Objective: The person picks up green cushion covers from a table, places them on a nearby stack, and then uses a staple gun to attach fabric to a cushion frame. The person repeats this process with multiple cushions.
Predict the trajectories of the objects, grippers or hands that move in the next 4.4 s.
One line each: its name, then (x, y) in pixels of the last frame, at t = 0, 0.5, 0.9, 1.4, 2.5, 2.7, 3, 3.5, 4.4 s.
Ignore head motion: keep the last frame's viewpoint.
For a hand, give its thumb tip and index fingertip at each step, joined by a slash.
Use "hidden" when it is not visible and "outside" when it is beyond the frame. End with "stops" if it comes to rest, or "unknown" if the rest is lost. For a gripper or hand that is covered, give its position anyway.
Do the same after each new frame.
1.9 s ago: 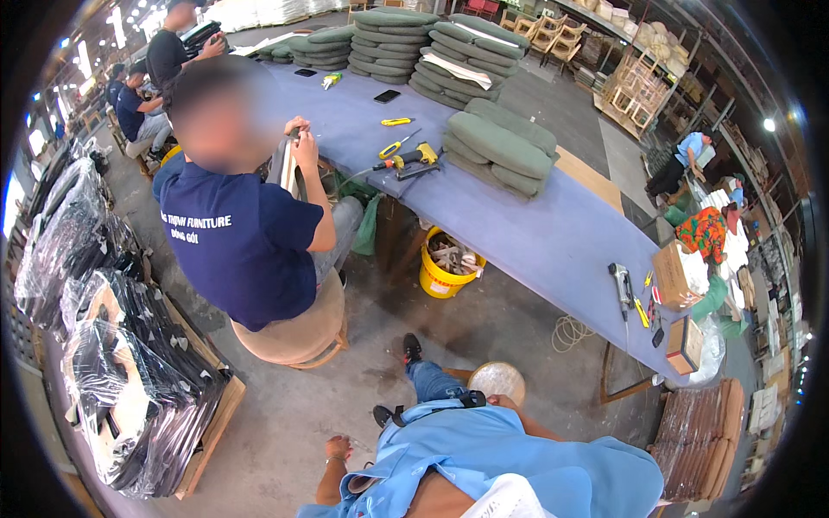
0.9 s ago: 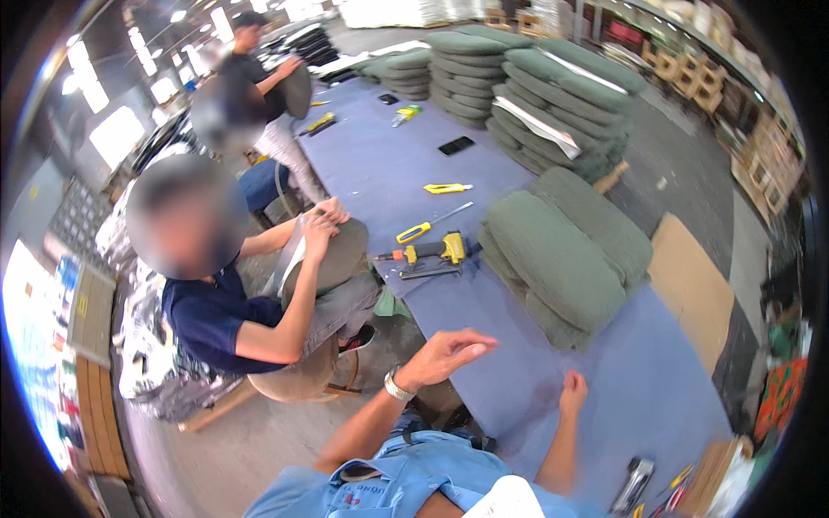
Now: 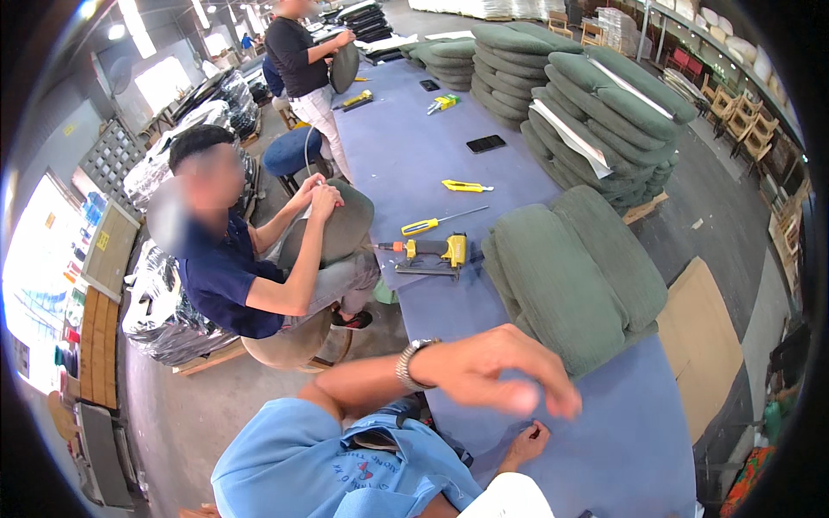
green fabric-covered cushion panel: (637, 84) (637, 84) (637, 84) (668, 108) hidden hidden (616, 451) (611, 486) (538, 503)
left hand: (529, 417)/(563, 402) (475, 264)/(479, 254) (477, 200)/(469, 204) (450, 202)/(439, 211) (470, 196)/(467, 205) (467, 193)/(468, 205) (471, 263)/(471, 279) (419, 398)/(417, 401) (326, 432)/(328, 434)
right hand: (536, 429)/(537, 425) (588, 423)/(587, 420) (688, 280)/(687, 281) (712, 128)/(715, 144) unknown

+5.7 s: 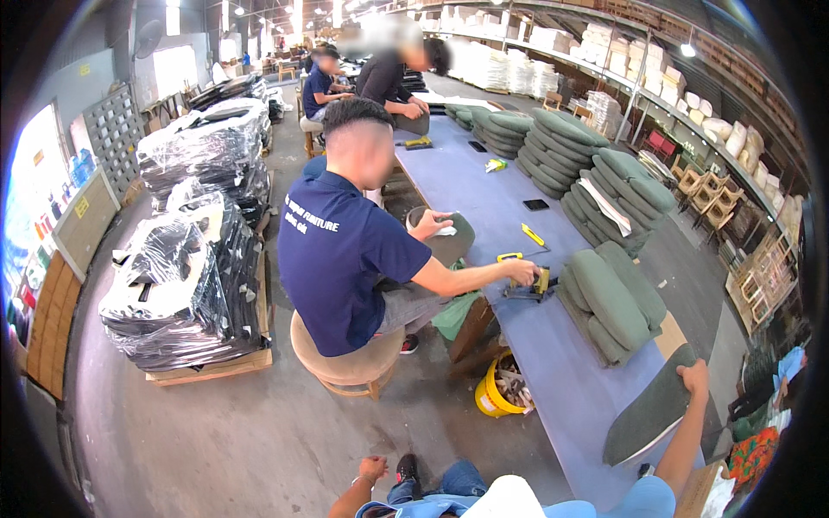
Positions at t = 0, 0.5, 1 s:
left hand: (383, 458)/(385, 460) (385, 466)/(386, 468) (613, 370)/(615, 345)
right hand: (681, 372)/(696, 365) (692, 357)/(697, 342) (689, 328)/(690, 319)

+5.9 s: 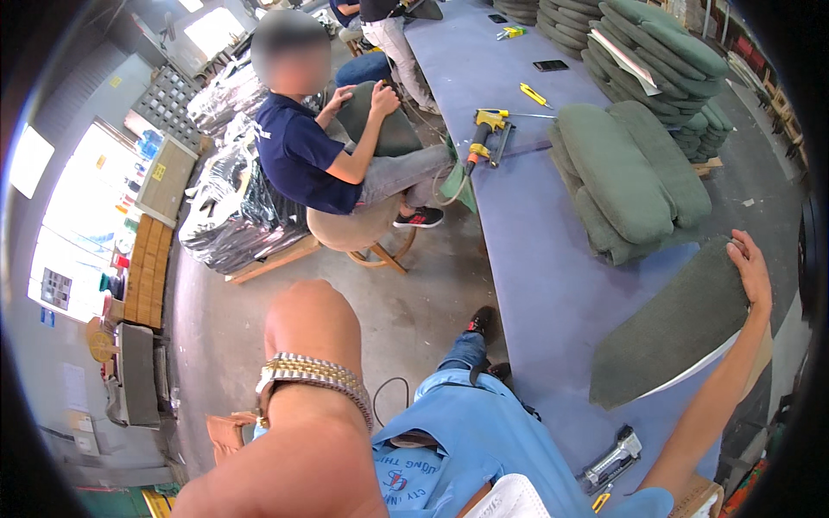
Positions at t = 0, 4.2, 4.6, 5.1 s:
green fabric-covered cushion panel: (671, 324) (681, 346) (681, 334) (556, 306)
right hand: (732, 249)/(735, 233) (737, 276)/(744, 263) (739, 272)/(744, 258) (557, 367)/(557, 324)

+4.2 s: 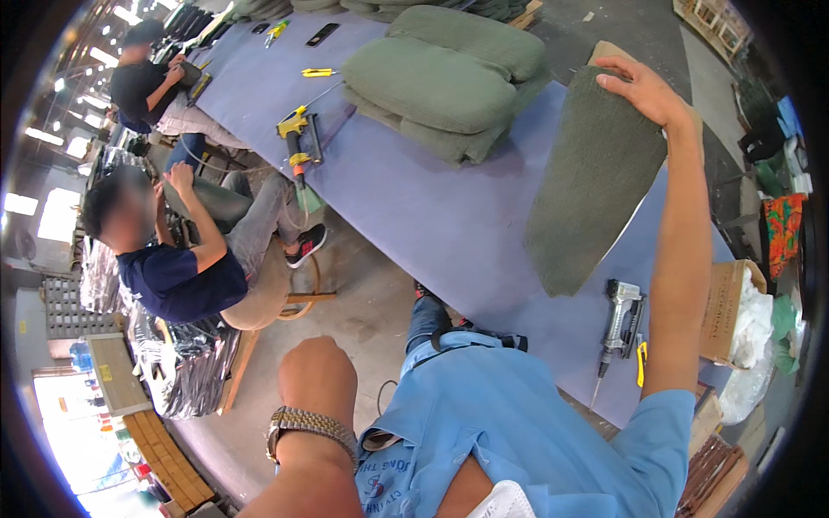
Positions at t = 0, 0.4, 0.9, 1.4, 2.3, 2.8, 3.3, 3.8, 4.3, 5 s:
green fabric-covered cushion panel: (593, 181) (581, 175) (424, 259) (442, 295) (508, 247) (481, 256) (480, 237) (495, 191) (531, 152) (569, 188)
right hand: (599, 76)/(599, 59) (596, 73)/(593, 56) (469, 312)/(440, 272) (545, 235)/(543, 240) (578, 188)/(562, 184) (584, 189)/(568, 182) (583, 162)/(567, 166) (507, 53)/(494, 71) (544, 47)/(522, 75) (624, 81)/(608, 76)

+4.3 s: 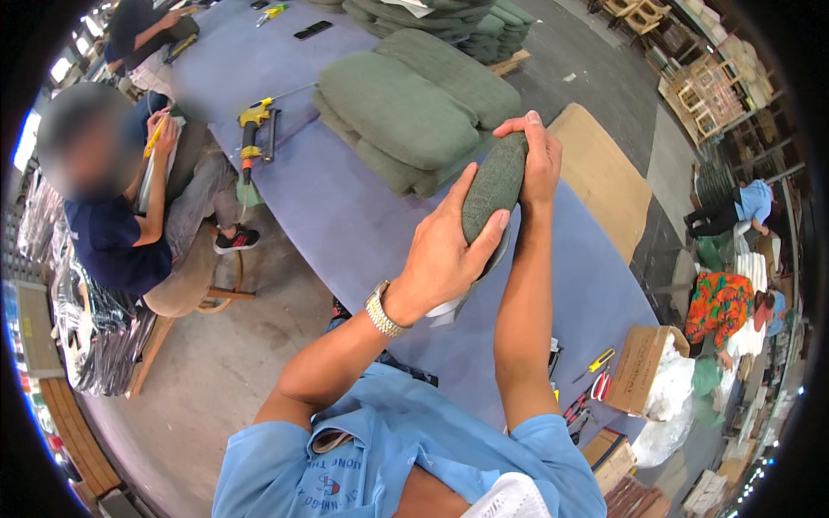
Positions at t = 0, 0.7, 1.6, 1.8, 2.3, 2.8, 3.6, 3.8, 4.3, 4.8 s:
green fabric-covered cushion panel: (490, 207) (512, 244) (401, 268) (395, 275) (468, 242) (437, 251) (345, 336) (386, 344) (440, 311) (462, 303)
left hand: (497, 214)/(469, 162) (431, 306)/(426, 272) (312, 129)/(375, 174) (335, 147)/(382, 204) (462, 160)/(495, 151) (440, 206)/(442, 155) (330, 229)/(386, 179) (417, 230)/(455, 220) (497, 211)/(502, 219) (487, 244)/(500, 215)
right hand: (533, 116)/(503, 134) (593, 161)/(579, 153) (474, 307)/(469, 304) (470, 285)/(470, 275) (510, 227)/(498, 173) (481, 184)/(470, 144) (399, 254)/(400, 190) (467, 242)/(462, 219) (518, 234)/(518, 230) (512, 243)/(509, 242)

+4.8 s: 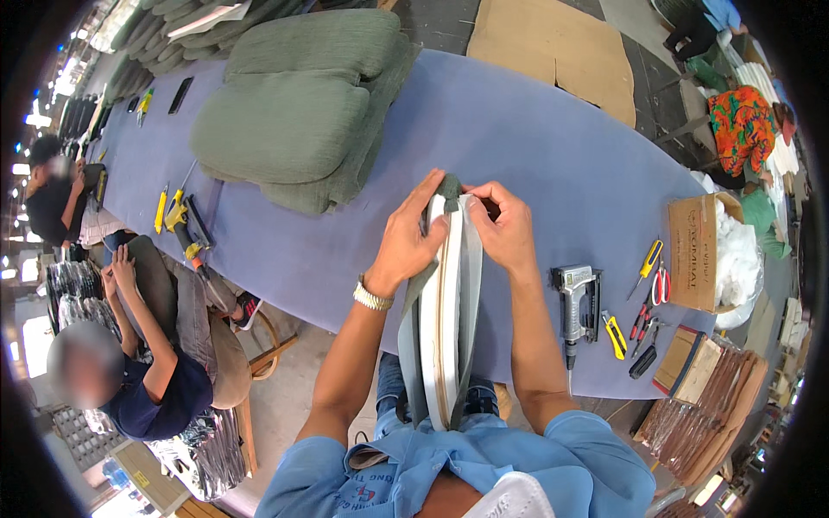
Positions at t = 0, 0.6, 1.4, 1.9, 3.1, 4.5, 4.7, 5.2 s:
green fabric-covered cushion panel: (443, 304) (450, 293) (444, 282) (413, 282) (428, 283) (416, 273) (414, 271) (410, 269)
left hand: (440, 219)/(438, 174) (451, 195)/(448, 195) (434, 207)/(435, 214) (397, 224)/(399, 227) (435, 171)/(468, 182) (409, 209)/(410, 191) (410, 204)/(410, 191) (399, 208)/(403, 194)
right hand: (472, 199)/(469, 198) (462, 210)/(470, 218) (477, 212)/(465, 215) (416, 190)/(409, 195) (419, 259)/(458, 190) (440, 216)/(432, 181) (438, 217)/(432, 181) (427, 222)/(429, 189)

